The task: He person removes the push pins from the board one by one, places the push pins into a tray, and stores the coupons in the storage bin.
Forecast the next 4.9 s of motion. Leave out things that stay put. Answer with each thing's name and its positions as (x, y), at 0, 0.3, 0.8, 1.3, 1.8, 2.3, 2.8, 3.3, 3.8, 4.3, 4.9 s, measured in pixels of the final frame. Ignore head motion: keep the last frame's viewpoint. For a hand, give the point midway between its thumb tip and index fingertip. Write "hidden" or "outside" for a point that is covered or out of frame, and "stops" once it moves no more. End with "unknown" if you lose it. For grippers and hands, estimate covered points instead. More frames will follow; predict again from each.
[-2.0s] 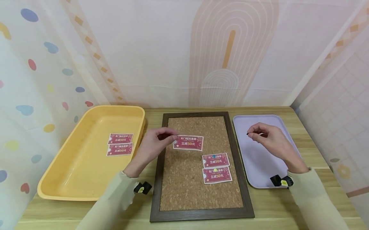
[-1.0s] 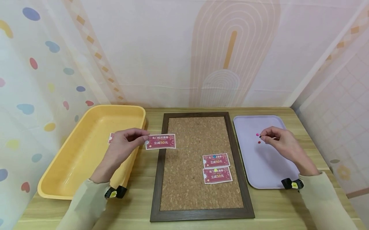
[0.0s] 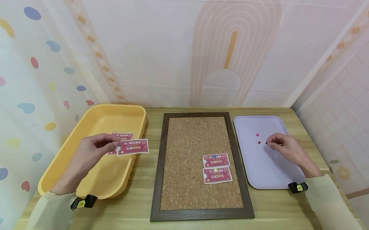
black push pin: (266, 143) (267, 144) (269, 148) (270, 150) (269, 150) (269, 149) (269, 150) (269, 150) (269, 150) hidden hidden
red paper coupon: (133, 147) (122, 150) (110, 157) (112, 155) (116, 159) stops
left hand: (112, 142) (102, 145) (94, 150) (97, 149) (100, 154) (102, 155) (102, 155) (95, 142) (103, 135) (123, 133) (153, 138)
right hand: (258, 143) (259, 143) (260, 147) (261, 149) (261, 149) (260, 149) (260, 149) (260, 149) (259, 148) (256, 144) (241, 140)

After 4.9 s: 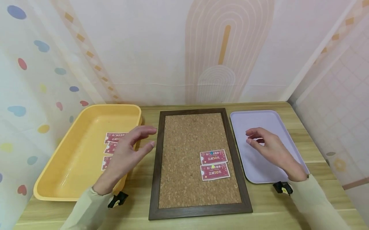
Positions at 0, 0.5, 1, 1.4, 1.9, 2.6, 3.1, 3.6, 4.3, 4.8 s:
left hand: (148, 137) (167, 141) (181, 146) (188, 153) (196, 161) (195, 162) (194, 165) (194, 165) (195, 164) (193, 155)
right hand: (237, 136) (225, 139) (216, 144) (211, 149) (208, 157) (208, 151) (203, 151) stops

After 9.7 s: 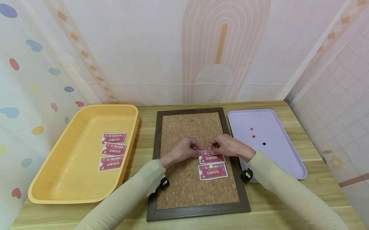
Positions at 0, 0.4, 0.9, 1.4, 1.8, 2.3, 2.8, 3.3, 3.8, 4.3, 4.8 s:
blue push pin: (210, 153) (210, 152) (211, 152) (215, 147) (219, 142) (227, 140) (238, 135) (246, 134) (250, 134) stops
red paper coupon: (212, 157) (212, 157) (212, 157) (212, 156) (211, 151) (204, 147) (195, 146) (181, 146) (162, 141) (144, 139) (128, 133)
left hand: (193, 152) (193, 152) (192, 152) (194, 151) (191, 146) (185, 141) (176, 140) (163, 138) (143, 135) (125, 132) (109, 128)
right hand: (202, 152) (201, 152) (203, 151) (207, 146) (211, 141) (219, 138) (230, 135) (238, 133) (243, 133) stops

